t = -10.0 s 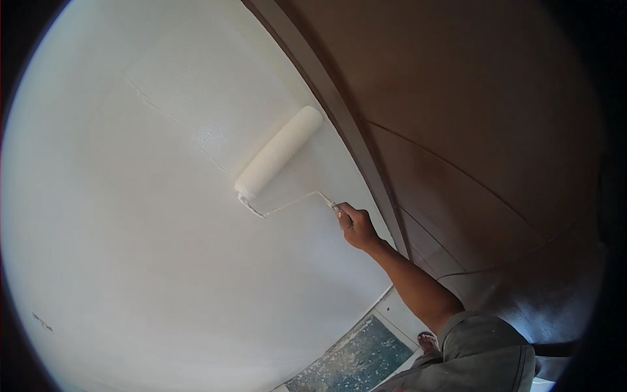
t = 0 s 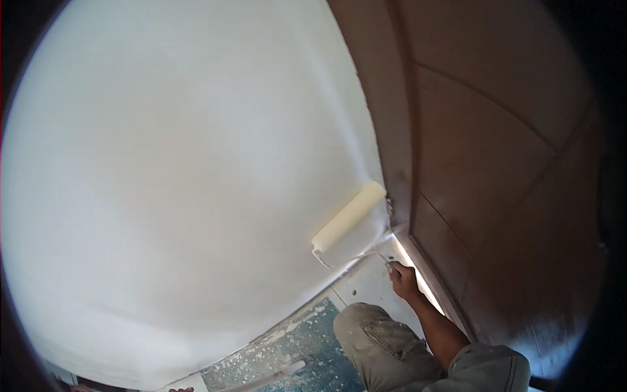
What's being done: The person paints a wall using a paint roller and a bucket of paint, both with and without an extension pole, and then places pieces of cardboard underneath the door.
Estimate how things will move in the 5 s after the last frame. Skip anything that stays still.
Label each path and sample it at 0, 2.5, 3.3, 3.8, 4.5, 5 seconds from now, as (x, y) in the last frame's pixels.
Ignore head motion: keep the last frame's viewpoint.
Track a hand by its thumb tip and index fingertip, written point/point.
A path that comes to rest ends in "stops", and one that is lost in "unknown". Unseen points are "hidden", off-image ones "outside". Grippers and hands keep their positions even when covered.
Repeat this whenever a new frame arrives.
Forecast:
cream paint roller: (348, 217) hidden hidden (382, 290) (361, 255) (362, 261)
white extension pole: (250, 385) hidden hidden (342, 346) (350, 340) (353, 339)

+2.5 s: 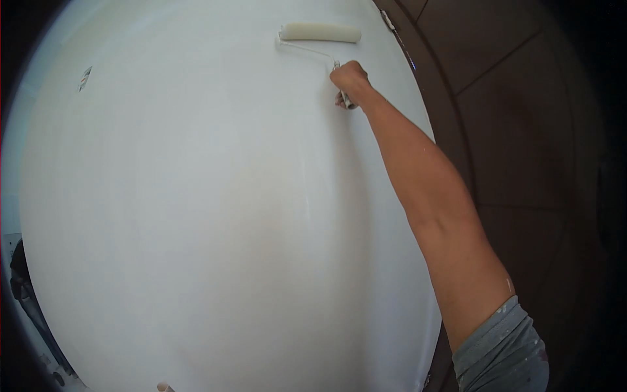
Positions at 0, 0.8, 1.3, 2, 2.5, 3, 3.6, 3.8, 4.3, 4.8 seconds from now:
cream paint roller: hidden hidden (367, 132) (366, 242) (373, 305) (381, 343) (386, 376) (385, 384) (384, 378) (384, 377)

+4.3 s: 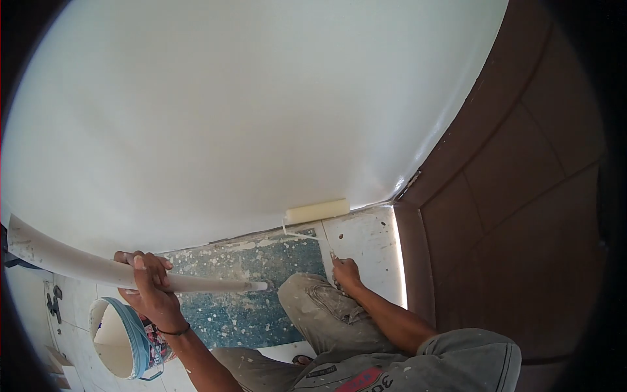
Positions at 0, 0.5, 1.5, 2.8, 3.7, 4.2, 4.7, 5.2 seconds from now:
cream paint roller: (317, 211) (316, 210) (288, 223) outside hidden hidden hidden hidden
white extension pole: (127, 276) (128, 276) (139, 264) (106, 292) (86, 258) (68, 253) (52, 248) hidden
left hand: (137, 255)/(138, 262) (139, 252)/(138, 263) (157, 237)/(157, 252) (121, 277)/(117, 273) (115, 269)/(120, 271) unknown
right hand: (333, 257)/(334, 271) (332, 255)/(334, 271) (295, 254)/(298, 268) (266, 102)/(264, 135) unknown

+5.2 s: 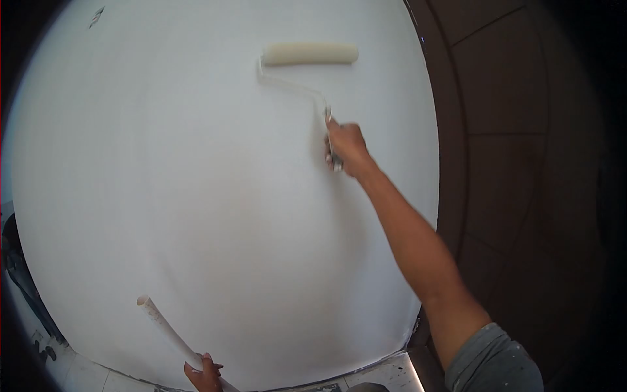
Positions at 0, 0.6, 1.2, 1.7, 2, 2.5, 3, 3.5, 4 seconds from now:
cream paint roller: (311, 53) (339, 160) (339, 281) (348, 331) (350, 348) (353, 370) (362, 369) (364, 363) (360, 341)
white extension pole: (191, 358) (196, 362) (204, 354) (217, 354) (224, 353) (225, 353) (210, 358) stops
left hand: (204, 354)/(201, 357) (209, 355)/(206, 358) (206, 342)/(210, 354) (218, 341)/(220, 351) (224, 339)/(226, 350) (226, 339)/(227, 350) (210, 343)/(212, 355) (202, 345)/(205, 354) (204, 345)/(207, 356)
right hand: (328, 116)/(328, 141) (355, 249)/(356, 268) (355, 340)/(355, 350) (362, 375)/(363, 384) (364, 387)/outside outside outside (376, 389)/outside (377, 383)/(380, 391)

